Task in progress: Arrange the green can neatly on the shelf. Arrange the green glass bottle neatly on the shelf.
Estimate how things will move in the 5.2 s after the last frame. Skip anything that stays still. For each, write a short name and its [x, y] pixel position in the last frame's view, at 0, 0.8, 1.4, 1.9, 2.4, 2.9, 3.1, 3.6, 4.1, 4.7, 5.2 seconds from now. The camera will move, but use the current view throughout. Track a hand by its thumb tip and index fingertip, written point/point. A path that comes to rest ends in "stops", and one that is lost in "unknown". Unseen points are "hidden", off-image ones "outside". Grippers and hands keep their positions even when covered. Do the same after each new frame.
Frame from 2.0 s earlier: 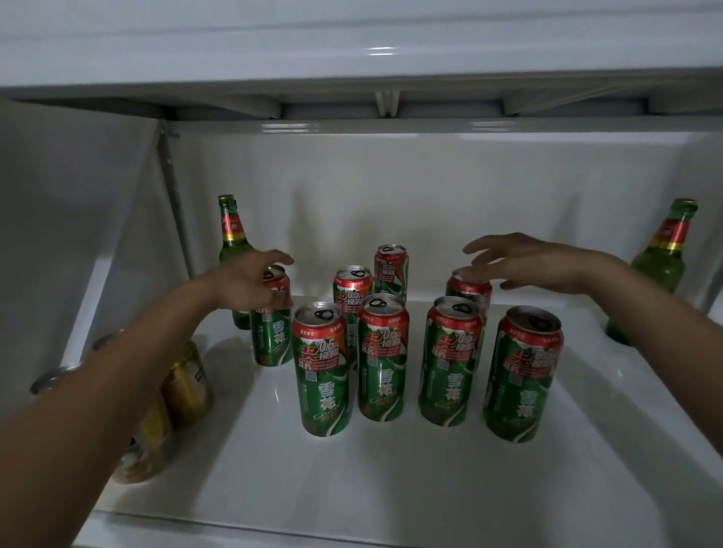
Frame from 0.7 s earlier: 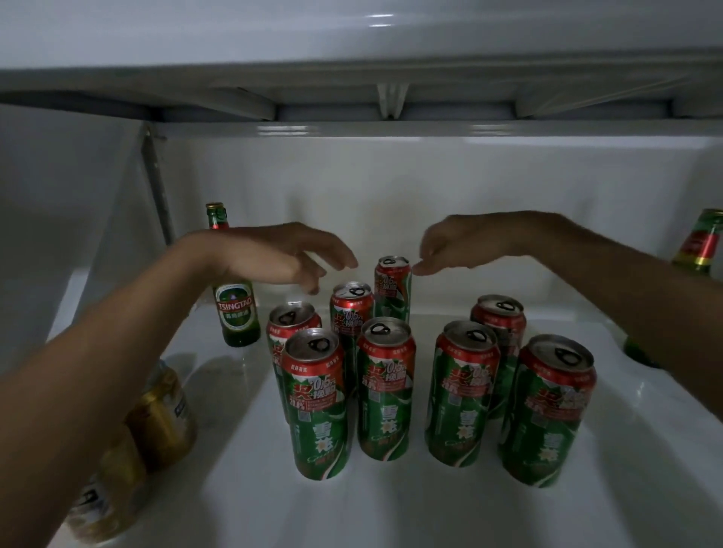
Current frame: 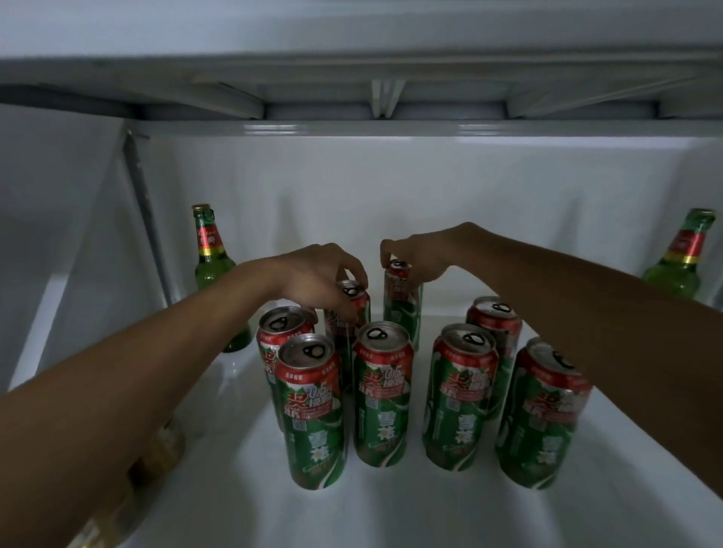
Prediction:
tall green and red can: [402, 303] [424, 340] [428, 320] stops
green Tsingtao glass bottle: [217, 277] [217, 277] [217, 277] hidden hidden hidden [353, 244] [497, 243] [606, 252] [722, 303] outside
green Tsingtao glass bottle: [674, 277] [674, 277] [674, 277] hidden hidden hidden [665, 281] outside outside outside outside
left hand: [356, 316]/[368, 288] [356, 332]/[375, 293] unknown
right hand: [408, 286]/[391, 264] [450, 315]/[406, 297] unknown

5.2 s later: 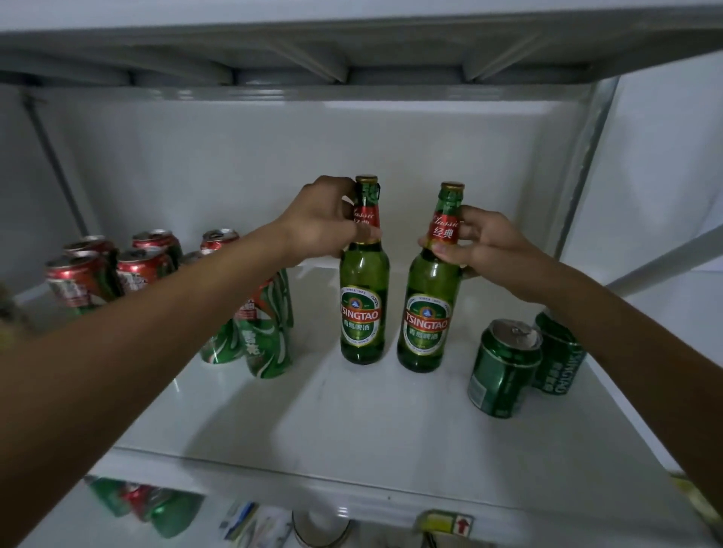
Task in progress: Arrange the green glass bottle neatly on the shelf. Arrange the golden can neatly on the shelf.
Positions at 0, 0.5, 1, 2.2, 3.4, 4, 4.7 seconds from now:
green Tsingtao glass bottle: [364, 277] [366, 284] [361, 296] stops
green Tsingtao glass bottle: [432, 285] [423, 290] [415, 310] stops
left hand: [377, 237]/[366, 212] [381, 245]/[372, 215] [72, 219]/[102, 187] outside outside outside outside
right hand: [430, 251]/[429, 230] [416, 259]/[409, 237] [297, 234]/[284, 205] outside outside outside outside

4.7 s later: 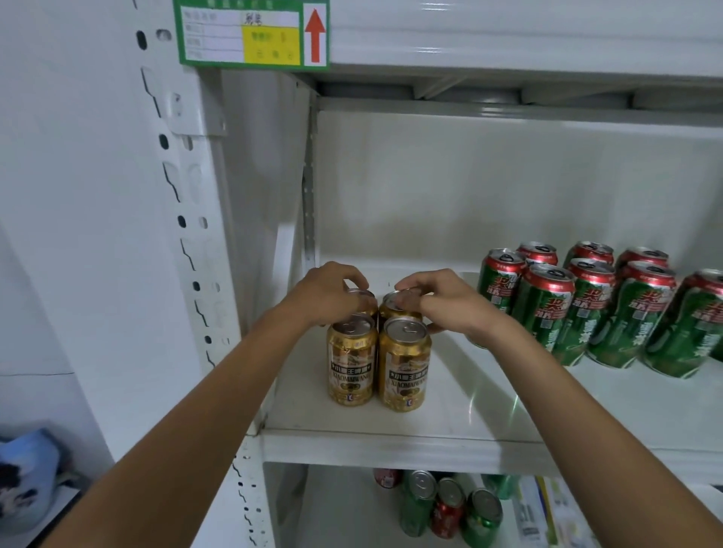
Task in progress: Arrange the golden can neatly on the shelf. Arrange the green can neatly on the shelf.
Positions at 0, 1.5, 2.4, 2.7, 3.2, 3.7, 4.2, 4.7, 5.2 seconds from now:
short golden can: [351, 360] [340, 362] [336, 359] [340, 359] [340, 359] hidden hidden hidden hidden
short golden can: [404, 364] [388, 361] [382, 356] [386, 352] stops
short golden can: [399, 308] [392, 304] [384, 301] [389, 310] stops
left hand: [378, 300]/[370, 287] [350, 299]/[363, 292] [345, 277]/[358, 287] [373, 283]/[370, 263] [581, 338]/[575, 293] outside outside outside outside
right hand: [391, 295]/[394, 287] [392, 302]/[393, 282] [392, 294]/[402, 280] [419, 300]/[415, 288] [628, 359]/[641, 335] outside outside outside outside

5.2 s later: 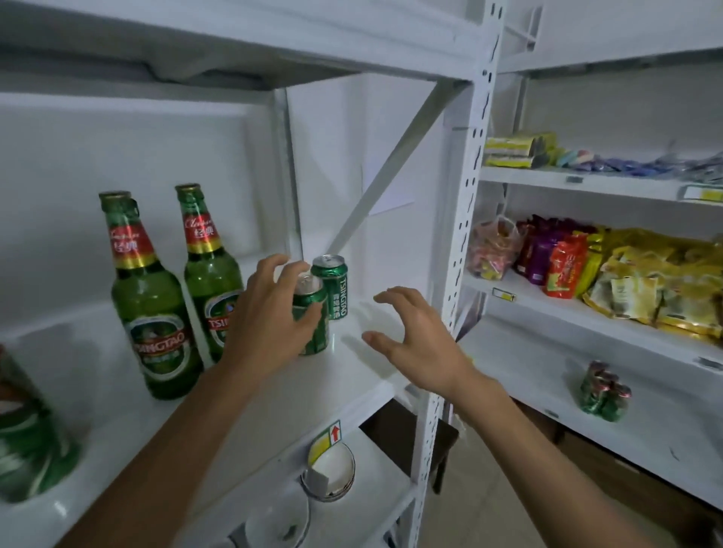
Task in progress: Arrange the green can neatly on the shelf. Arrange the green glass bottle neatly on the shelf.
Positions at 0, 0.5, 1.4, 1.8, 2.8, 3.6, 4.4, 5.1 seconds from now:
green Tsingtao glass bottle: [151, 305] [151, 305] [151, 305] [151, 305] [151, 305] [151, 305] [151, 305] [137, 329]
green Tsingtao glass bottle: [212, 280] [212, 280] [212, 280] [212, 280] [212, 280] [212, 280] [215, 286] [233, 303]
short green can: [310, 315] [312, 315] [335, 321] [334, 336] [341, 323] [337, 330] stops
short green can: [331, 286] [333, 285] [380, 297] [383, 306] [377, 305] [374, 298] stops
left hand: [318, 303]/[306, 266] [343, 305]/[310, 284] [365, 303]/[327, 268] [362, 323]/[329, 284] [371, 316]/[335, 263] [145, 333]/[89, 288] [152, 249]/[131, 235] [134, 275]/[123, 274]
right hand: [366, 333]/[376, 298] [325, 283]/[333, 257] [376, 305]/[371, 273] [381, 312]/[371, 272] [372, 312]/[358, 263] [266, 287]/[248, 252] [185, 245]/[192, 240] [212, 258]/[218, 244]

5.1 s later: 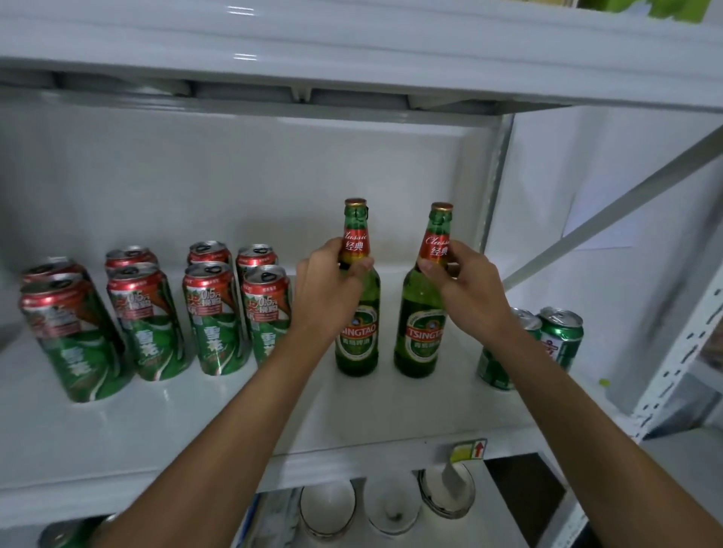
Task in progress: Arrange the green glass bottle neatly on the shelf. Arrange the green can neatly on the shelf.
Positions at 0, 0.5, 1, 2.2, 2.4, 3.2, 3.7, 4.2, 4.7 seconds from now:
tall green and red can: [56, 271] [56, 271] [56, 271] [56, 271] [56, 271] [56, 271] [111, 320] [119, 319] [97, 319]
green Tsingtao glass bottle: [357, 294] [358, 302] [383, 309] [201, 345] stops
green Tsingtao glass bottle: [424, 297] [431, 308] [430, 308] [419, 324] [419, 324] hidden hidden hidden hidden
left hand: [370, 255]/[362, 253] [371, 258]/[360, 250] [402, 263]/[383, 252] [23, 330]/[21, 298] outside outside [47, 264]/[63, 243] [50, 278]/[62, 262] [8, 269]/[19, 257]
right hand: [423, 257]/[428, 246] [427, 264]/[432, 255] [422, 266]/[432, 257] [234, 323]/[218, 306] [204, 325]/[189, 300] [37, 322]/[46, 293] [16, 324]/[50, 284] [17, 337]/[40, 279] outside/[34, 288]

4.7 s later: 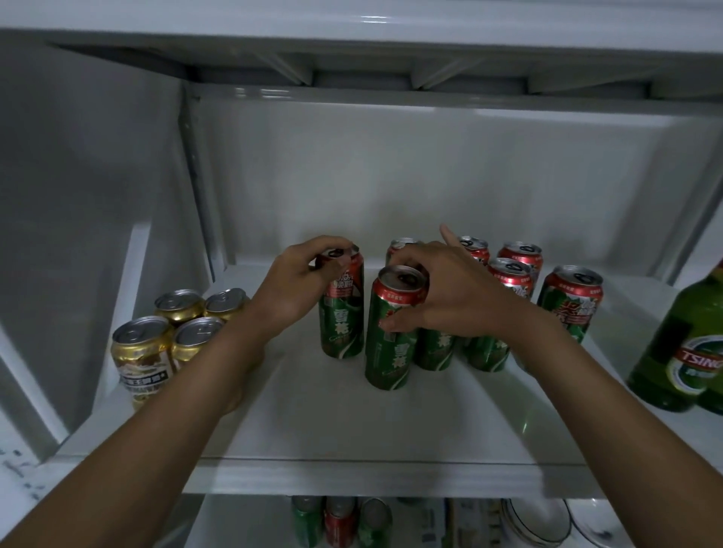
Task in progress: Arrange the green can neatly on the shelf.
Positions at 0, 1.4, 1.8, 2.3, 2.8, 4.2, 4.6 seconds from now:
tall green and red can: [341, 305] [322, 284] [321, 265] [327, 275] [326, 281] [329, 290] [329, 290]
tall green and red can: [401, 249] [401, 249] [401, 249] [401, 249] [401, 249] [404, 288] [412, 272]
tall green and red can: [472, 251] hidden hidden hidden hidden [464, 263] [463, 257]
tall green and red can: [393, 329] [367, 276] [364, 262] [364, 276] [364, 280] [368, 290] [368, 290]
left hand: [340, 258]/[353, 247] [323, 229]/[331, 232] [326, 217]/[334, 217] [332, 231]/[337, 232] [341, 238]/[337, 236] [414, 278]/[427, 241] [421, 262]/[434, 228]
right hand: [379, 320]/[390, 279] [356, 266]/[363, 240] [353, 247]/[365, 225] [355, 264]/[373, 246] [353, 252]/[363, 232] [462, 269]/[446, 236] [463, 251]/[446, 226]

